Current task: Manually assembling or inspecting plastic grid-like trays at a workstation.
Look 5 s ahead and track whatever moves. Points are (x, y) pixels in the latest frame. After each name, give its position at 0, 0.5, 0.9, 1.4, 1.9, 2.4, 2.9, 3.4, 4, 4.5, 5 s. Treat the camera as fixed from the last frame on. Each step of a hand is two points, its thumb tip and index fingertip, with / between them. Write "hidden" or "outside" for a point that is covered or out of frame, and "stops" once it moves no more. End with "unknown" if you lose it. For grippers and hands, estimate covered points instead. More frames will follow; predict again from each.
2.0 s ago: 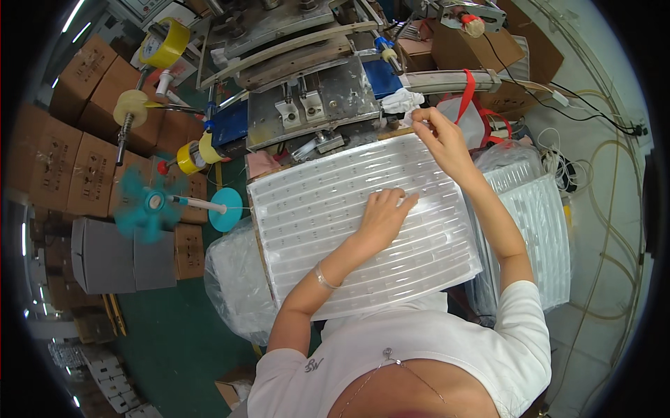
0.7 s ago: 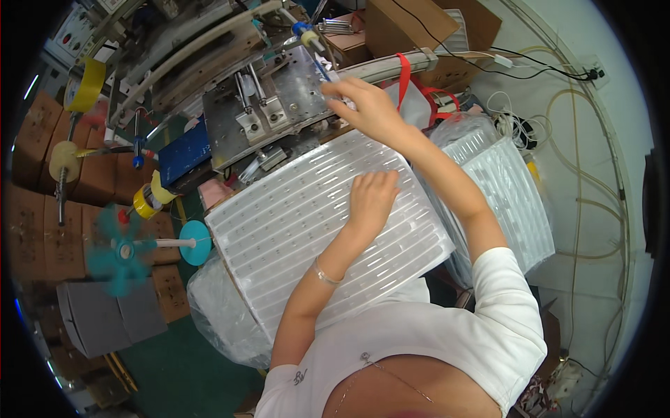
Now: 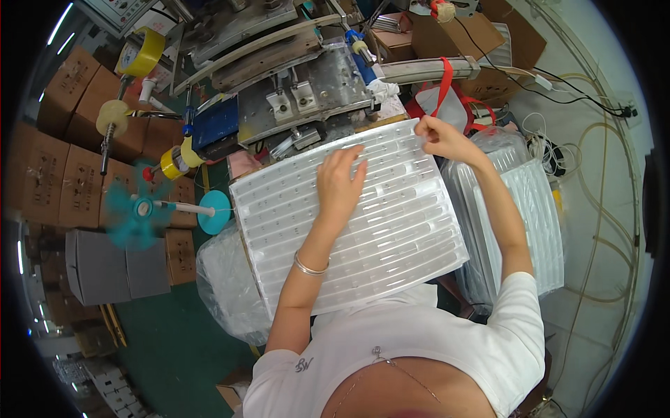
small translucent plastic tube: (290, 68) (290, 68) (287, 97) (412, 177) hidden hidden hidden hidden hidden hidden hidden
small translucent plastic tube: (418, 127) (378, 97) (308, 74) (292, 64) (279, 69) (266, 75) (254, 81) (240, 211) (262, 241) hidden hidden
small translucent plastic tube: hidden hidden hidden hidden hidden hidden (339, 117) (293, 62) (286, 74) (268, 93) (251, 112)
left hand: (367, 170)/(366, 154) (290, 139)/(278, 124) (299, 104)/(284, 91) (418, 195)/(415, 180) (429, 209)/(424, 192) (319, 253)/(319, 235) (276, 95)/(259, 85) (229, 202)/(232, 202) (256, 248)/(257, 242) (217, 238)/(219, 225) (265, 130)/(258, 115)
right hand: (425, 150)/(419, 140) (385, 99)/(377, 92) (313, 85)/(315, 70) (306, 79)/(313, 57) (427, 136)/(427, 124) (278, 252)/(264, 252) (349, 123)/(343, 106) (299, 68)/(295, 61) (293, 211)/(280, 205) (271, 263)/(263, 255) (340, 115)/(336, 99)

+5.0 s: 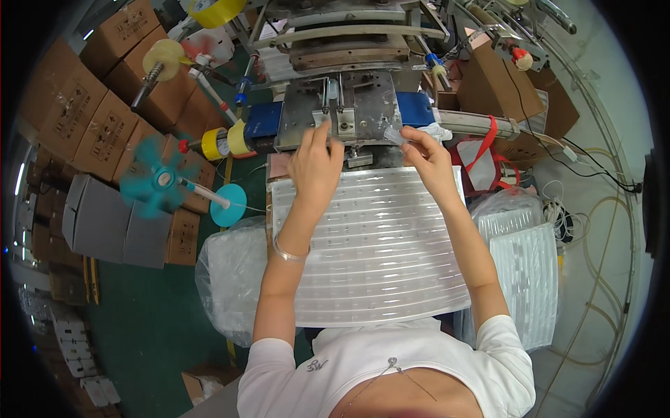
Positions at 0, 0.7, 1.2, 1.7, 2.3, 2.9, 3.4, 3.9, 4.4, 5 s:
small translucent plastic tube: (321, 119) (293, 211) (286, 247) hidden hidden hidden hidden hidden hidden hidden
small translucent plastic tube: (395, 136) (378, 86) (372, 88) (372, 88) hidden hidden (358, 114) (320, 184) (317, 203) hidden
small translucent plastic tube: hidden hidden hidden hidden (360, 219) (373, 207) (384, 100) (369, 87) hidden hidden
left hand: (333, 141)/(329, 124) (301, 216)/(294, 196) (289, 264)/(292, 253) (306, 263)/(313, 256) (299, 265)/(300, 257) (331, 176)/(325, 157) (367, 131)/(362, 115) (320, 181)/(322, 182) (315, 200)/(323, 191) (348, 168)/(351, 155)
right hand: (404, 147)/(403, 132) (381, 95)/(383, 82) (335, 262)/(319, 257) (347, 254)/(334, 243) (359, 232)/(353, 219) (366, 219)/(365, 212) (385, 108)/(387, 94) (378, 157)/(377, 134) (346, 260)/(336, 254) (402, 162)/(399, 149)

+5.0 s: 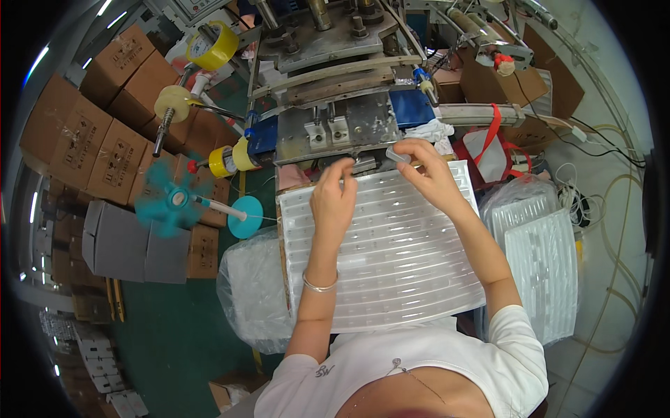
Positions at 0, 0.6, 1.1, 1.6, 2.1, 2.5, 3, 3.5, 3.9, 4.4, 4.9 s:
small translucent plastic tube: hidden (341, 164) (317, 253) (338, 257) hidden hidden hidden hidden hidden hidden hidden
small translucent plastic tube: (397, 156) (361, 97) (356, 96) (347, 97) (339, 98) (332, 98) (388, 290) (319, 268) (288, 256) (311, 220) hidden
small translucent plastic tube: hidden hidden hidden (372, 232) (417, 167) (408, 131) (366, 91) (368, 97) (363, 97) (359, 97) (354, 96)
small translucent plastic tube: hidden hidden hidden hidden hidden hidden hidden hidden hidden (410, 174) (391, 107)
left hand: (348, 177)/(350, 164) (349, 171)/(341, 154) (319, 258)/(316, 241) (334, 266)/(339, 246) (346, 265)/(352, 247) (347, 116)/(339, 99) (394, 299)/(390, 281) (312, 269)/(316, 255) (271, 250)/(272, 243) (317, 215)/(317, 192) (366, 121)/(355, 105)
right hand: (400, 166)/(396, 153) (369, 106)/(367, 94) (377, 210)/(365, 192) (378, 241)/(372, 232) (418, 178)/(411, 162) (408, 146)/(407, 127) (366, 104)/(367, 97) (394, 246)/(381, 237) (376, 239)/(367, 232) (404, 185)/(403, 175) (392, 120)/(393, 104)

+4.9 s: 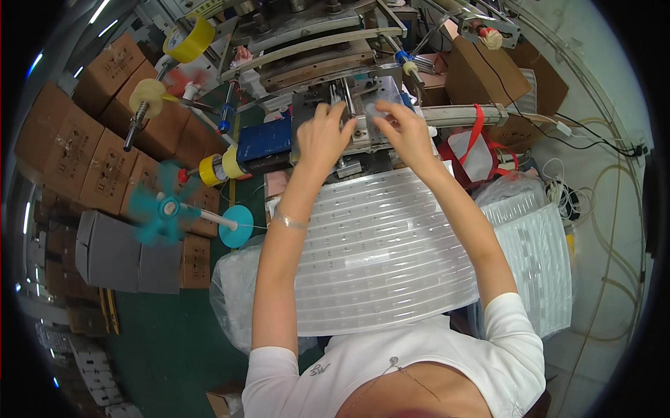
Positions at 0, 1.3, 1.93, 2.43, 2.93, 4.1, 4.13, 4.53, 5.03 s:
small translucent plastic tube: (375, 110) hidden (314, 103) (281, 182) (253, 250) (301, 247) (302, 248) (312, 243) (317, 243)
small translucent plastic tube: hidden (400, 181) (396, 151) (346, 100) stops
left hand: (351, 124)/(340, 109) (375, 267)/(380, 252) (337, 132)/(324, 117) (285, 184)/(283, 179) (236, 246)/(245, 240) (287, 239)/(297, 233) (287, 239)/(298, 234) (299, 234)/(310, 230) (303, 233)/(315, 229)
right hand: (376, 122)/(376, 107) (401, 195)/(396, 183) (400, 162)/(399, 146) (346, 107)/(346, 98) (387, 178)/(380, 163) (411, 252)/(408, 250) stops

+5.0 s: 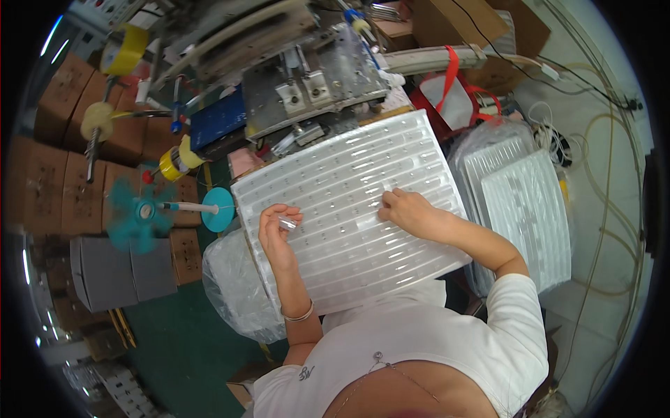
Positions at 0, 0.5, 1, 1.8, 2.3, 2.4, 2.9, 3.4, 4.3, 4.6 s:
small translucent plastic tube: (291, 57) (291, 57) (291, 57) (333, 188) (374, 210) hidden hidden hidden hidden hidden
small translucent plastic tube: (384, 203) (378, 171) (384, 115) (297, 57) (296, 59) (292, 60) (275, 66) (258, 73) (320, 196) (354, 205)
small translucent plastic tube: hidden hidden hidden hidden hidden (405, 201) (412, 128) (371, 87) (290, 56) (290, 56)
left hand: (270, 215)/(282, 208) (283, 211)/(294, 204) (287, 135)/(279, 121) (343, 197)/(336, 177) (368, 226)/(375, 217) (375, 224)/(379, 214) (384, 222)/(393, 209) (282, 89)/(263, 77) (329, 196)/(320, 191) (349, 193)/(347, 191)
right hand: (393, 218)/(389, 215) (382, 182)/(377, 164) (389, 130)/(381, 111) (295, 66)/(296, 53) (408, 206)/(394, 203) (417, 212)/(405, 208) (411, 133)/(412, 125) (377, 98)/(373, 79) (380, 125)/(373, 112) (432, 208)/(420, 205)

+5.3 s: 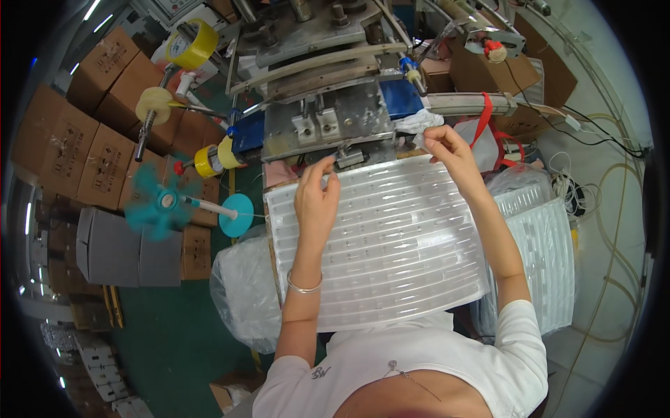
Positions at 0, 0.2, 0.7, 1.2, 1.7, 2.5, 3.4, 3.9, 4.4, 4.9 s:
small translucent plastic tube: (345, 83) (345, 83) (362, 171) (422, 219) hidden hidden hidden hidden hidden hidden
small translucent plastic tube: (422, 140) (422, 134) (346, 86) (346, 85) (346, 85) (346, 85) hidden hidden hidden hidden
small translucent plastic tube: hidden hidden hidden hidden (457, 222) (447, 148) (336, 88) (340, 85) hidden hidden
left hand: (331, 176)/(331, 162) (332, 124)/(318, 112) (364, 177)/(355, 162) (425, 226)/(420, 213) (433, 238)/(441, 227) (354, 161)/(343, 145) (345, 232)/(344, 223) (333, 236)/(331, 227) (344, 223)/(345, 216) (340, 196)/(335, 182)
right hand: (428, 143)/(424, 136) (426, 145)/(422, 128) (346, 96)/(345, 89) (430, 142)/(427, 130) (462, 229)/(459, 220) (453, 160)/(450, 144) (343, 94)/(348, 85) (494, 169)/(496, 160) (525, 230)/(525, 223) (529, 161)/(531, 154)

